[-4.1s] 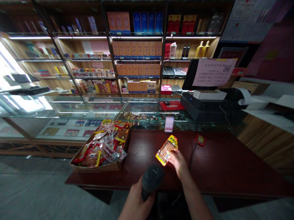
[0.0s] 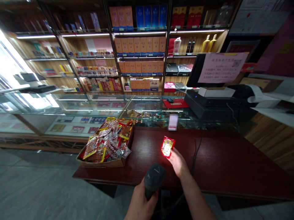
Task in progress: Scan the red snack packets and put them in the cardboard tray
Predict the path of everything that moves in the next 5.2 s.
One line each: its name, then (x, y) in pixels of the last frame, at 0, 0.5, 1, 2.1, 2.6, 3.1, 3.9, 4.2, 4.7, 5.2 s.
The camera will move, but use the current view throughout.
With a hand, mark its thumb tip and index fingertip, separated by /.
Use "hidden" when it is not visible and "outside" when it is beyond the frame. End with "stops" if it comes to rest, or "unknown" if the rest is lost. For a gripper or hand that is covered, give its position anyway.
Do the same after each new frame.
handheld barcode scanner: (154, 178) (146, 180) (132, 181) hidden (150, 173) (184, 173) (187, 177) (186, 177) (183, 179) (185, 178)
small red snack packet: (168, 147) (162, 146) (130, 134) (127, 140) (127, 140) hidden hidden hidden hidden hidden
clear-wrapped dark red snack stick: hidden hidden hidden hidden hidden hidden (109, 147) (150, 155) (149, 149) (155, 157)
left hand: (155, 192)/(158, 188) (147, 192)/(151, 184) (137, 192)/(137, 187) unknown
right hand: (170, 149)/(168, 146) (164, 149)/(165, 145) (134, 133)/(133, 129) (132, 138)/(136, 139) (150, 188)/(147, 176) (181, 185)/(178, 178) (185, 186)/(178, 183) (181, 189)/(179, 190) (179, 189)/(175, 193) (181, 187)/(178, 192)

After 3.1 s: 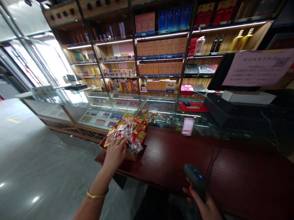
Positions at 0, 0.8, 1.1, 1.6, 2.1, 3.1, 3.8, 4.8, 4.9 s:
handheld barcode scanner: (196, 179) (199, 183) (198, 184) (195, 185) (197, 185) (200, 184) (203, 186) (197, 187) (195, 186)
clear-wrapped dark red snack stick: hidden (125, 138) (161, 153) (160, 148) (165, 157) (165, 156) (165, 154) (216, 162) (216, 162)
left hand: (125, 147)/(129, 139) (127, 144)/(122, 132) (158, 150)/(161, 150) (158, 151)/(160, 147) (167, 159)/(166, 152) (164, 156)/(163, 149) (166, 155)/(164, 150) (136, 149)/(134, 141) (136, 150)/(135, 141)
right hand: (192, 190)/(189, 183) (196, 191)/(188, 188) (191, 194)/(189, 196) (189, 193)/(184, 197) (192, 193)/(188, 198) (194, 189)/(194, 202) (198, 193)/(195, 203) (193, 197)/(191, 205) (192, 196)/(190, 205)

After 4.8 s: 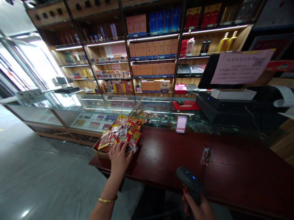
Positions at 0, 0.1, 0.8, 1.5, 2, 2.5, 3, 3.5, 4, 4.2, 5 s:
handheld barcode scanner: (189, 181) (188, 180) (189, 180) (191, 182) (188, 182) (183, 186) (183, 189) (185, 190) (181, 187) (178, 183) (172, 176)
clear-wrapped dark red snack stick: (131, 148) (132, 147) (153, 162) (160, 165) (157, 156) (153, 154) stops
left hand: (130, 150)/(128, 142) (131, 150)/(129, 142) (149, 156)/(155, 152) (152, 164)/(153, 154) (154, 157)/(154, 155) (149, 153)/(151, 151) stops
right hand: (186, 190)/(185, 199) (184, 190)/(183, 199) (185, 188)/(185, 198) (185, 191)/(186, 199) (184, 191)/(184, 200) (180, 195)/(180, 205) (180, 197)/(181, 207) (182, 199)/(182, 207) (179, 193)/(180, 202) (176, 191)/(177, 201) (169, 183)/(170, 191)

